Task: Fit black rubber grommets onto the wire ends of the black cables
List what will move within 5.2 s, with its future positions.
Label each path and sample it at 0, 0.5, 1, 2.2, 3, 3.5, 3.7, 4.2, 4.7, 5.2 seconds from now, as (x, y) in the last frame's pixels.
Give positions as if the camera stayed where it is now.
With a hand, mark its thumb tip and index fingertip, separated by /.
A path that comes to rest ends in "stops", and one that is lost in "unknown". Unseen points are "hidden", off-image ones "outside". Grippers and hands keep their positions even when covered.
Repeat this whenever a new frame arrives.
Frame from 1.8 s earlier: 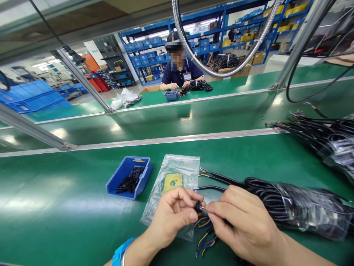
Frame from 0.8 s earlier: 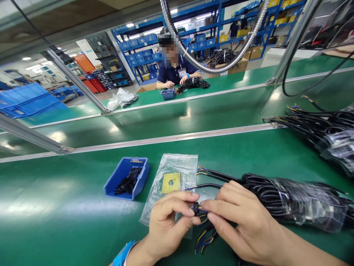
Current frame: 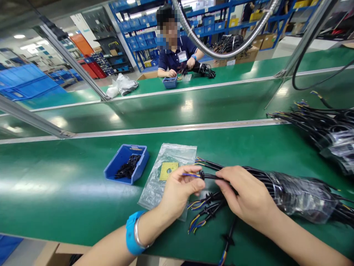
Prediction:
plastic-wrapped bundle of black cables: (275, 194) (277, 193) (273, 189) (269, 190) (265, 191) (270, 192) (267, 193) (261, 194) (251, 195) (264, 202)
black rubber grommet: (202, 175) (206, 184) (211, 194) (216, 192) (210, 195) (211, 198) (211, 198) hidden hidden hidden
left hand: (206, 184)/(200, 171) (212, 192)/(207, 176) (219, 203)/(213, 185) (226, 202)/(218, 185) (198, 188)/(206, 189) (190, 180)/(195, 182) (184, 177)/(192, 172) (196, 181)/(199, 179) (144, 161)/(150, 159) (130, 160)/(134, 158)
right hand: (221, 182)/(215, 177) (219, 187)/(217, 187) (222, 194)/(226, 206) (223, 192)/(226, 205) (218, 192)/(215, 196) (213, 176)/(212, 178) (217, 170)/(214, 173) (208, 184)/(202, 179) (213, 186)/(207, 183) (212, 192)/(204, 188)

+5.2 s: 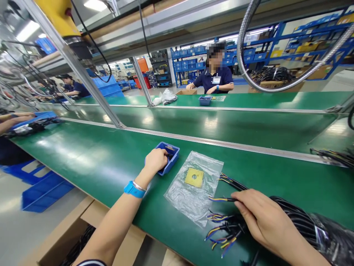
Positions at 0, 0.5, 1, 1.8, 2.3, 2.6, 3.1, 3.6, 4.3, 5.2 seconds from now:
plastic-wrapped bundle of black cables: (301, 231) (315, 232) (327, 231) (312, 219) (315, 223) (311, 221) (305, 217) (305, 217) (307, 218) (302, 218)
black rubber grommet: hidden (199, 178) (215, 180) (226, 192) (225, 191) (227, 189) (230, 197) (234, 202) (238, 204) (234, 200)
left hand: (164, 155)/(167, 155) (198, 180)/(197, 182) (214, 175)/(210, 179) (224, 191)/(219, 190) (225, 196)/(220, 183) (230, 196)/(223, 184) (234, 204)/(230, 193) (240, 211)/(235, 198) (243, 210)/(239, 203) (240, 210)/(235, 198)
right hand: (240, 204)/(232, 198) (246, 199)/(240, 195) (244, 204)/(235, 197) (244, 199)/(234, 199) (242, 200)/(241, 193) (243, 199)/(236, 196) (242, 202)/(237, 207) (239, 203)/(239, 215) (244, 201)/(243, 215) (241, 201)/(240, 211)

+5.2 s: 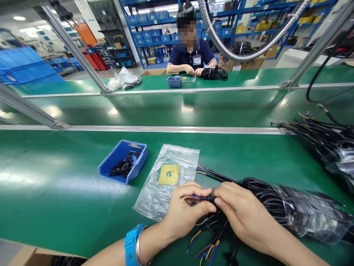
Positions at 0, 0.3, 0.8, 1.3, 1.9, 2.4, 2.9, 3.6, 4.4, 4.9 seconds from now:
plastic-wrapped bundle of black cables: (278, 206) (278, 206) (279, 208) (275, 209) (288, 209) (302, 220) outside (323, 234) (296, 223) (287, 218)
left hand: (218, 210)/(213, 196) (220, 211)/(217, 197) (202, 190)/(200, 181) (202, 189)/(197, 186) (206, 221)/(215, 223) (222, 234)/(224, 206) (298, 215)/(266, 167) (236, 208)/(229, 201) (208, 209)/(211, 202) (174, 177)/(178, 171)
right hand: (218, 198)/(218, 209) (218, 198)/(223, 212) (217, 200)/(213, 205) (214, 199)/(212, 207) (236, 179)/(234, 175) (289, 238)/(263, 184) (322, 225)/outside (274, 218)/(284, 188) (221, 213)/(219, 217) (215, 232)/(208, 226)

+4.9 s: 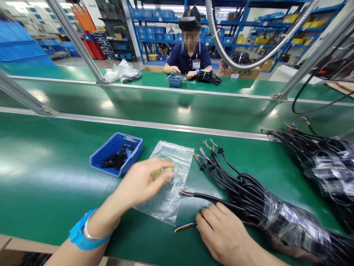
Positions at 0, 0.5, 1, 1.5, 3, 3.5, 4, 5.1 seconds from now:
plastic-wrapped bundle of black cables: (268, 213) (265, 213) (260, 206) (262, 205) (274, 218) (273, 215) (271, 209) (269, 210)
black rubber grommet: hidden hidden (133, 147) (168, 165) (186, 197) (191, 204) (200, 205) (206, 213)
left hand: (169, 171)/(173, 166) (128, 154)/(131, 156) (131, 149)/(124, 149) (166, 168)/(167, 165) (184, 204)/(187, 191) (191, 217)/(189, 197) (203, 222)/(198, 201) (214, 224)/(207, 212)
right hand: (203, 226)/(197, 221) (203, 228)/(195, 223) (205, 224)/(196, 222) (205, 224)/(199, 226) (209, 208)/(201, 197) (205, 211)/(199, 200) (218, 212)/(212, 209) (213, 216)/(211, 224)

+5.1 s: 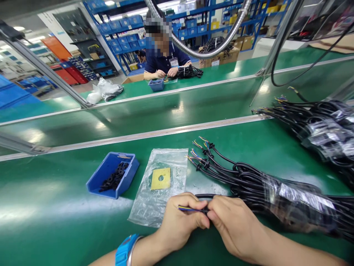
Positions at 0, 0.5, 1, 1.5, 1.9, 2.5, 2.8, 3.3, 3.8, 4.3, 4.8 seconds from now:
plastic-wrapped bundle of black cables: (267, 195) (275, 196) (265, 196) (264, 197) (264, 196) (264, 200) (265, 200) (270, 208) (257, 200) (259, 201) (266, 207)
black rubber grommet: (206, 212) (209, 219) (209, 209) (211, 211) (209, 216) (207, 224) stops
black rubber grommet: hidden hidden hidden hidden hidden hidden hidden (151, 174) (169, 175) (169, 180) (181, 200)
left hand: (215, 223)/(207, 211) (219, 231)/(211, 223) (214, 217)/(206, 209) (215, 227)/(209, 207) (200, 230)/(203, 217) (130, 170)/(133, 164) (126, 173)/(132, 171) (151, 175)/(149, 169) (166, 178)/(166, 176) (165, 184)/(172, 177) (180, 210)/(186, 191)
right hand: (214, 214)/(214, 222) (218, 220)/(222, 234) (218, 213)/(213, 216) (218, 213)/(219, 224) (217, 217)/(211, 216) (212, 193)/(208, 191) (216, 189)/(210, 189) (240, 194)/(232, 194) (236, 211)/(222, 199) (224, 212)/(215, 198) (207, 219)/(196, 211)

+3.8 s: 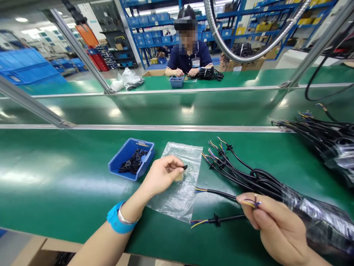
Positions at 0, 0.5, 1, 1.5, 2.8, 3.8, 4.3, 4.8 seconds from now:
plastic-wrapped bundle of black cables: (284, 205) (286, 206) (296, 212) (297, 210) (294, 205) (292, 205) stops
black rubber grommet: (185, 168) (184, 173) (201, 191) (202, 201) (203, 204) (209, 199) (214, 197) (221, 212)
left hand: (183, 170)/(182, 168) (180, 176)/(187, 171) (201, 200)/(206, 185) (202, 214)/(208, 195) (203, 216)/(209, 195) (209, 209)/(208, 185) (214, 204)/(214, 190) (230, 229)/(225, 205)
right hand: (256, 212)/(246, 197) (242, 211)/(238, 195) (228, 213)/(220, 203) (229, 214)/(221, 205) (230, 211)/(222, 207) (228, 214)/(224, 198) (227, 207)/(224, 203) (234, 219)/(231, 227)

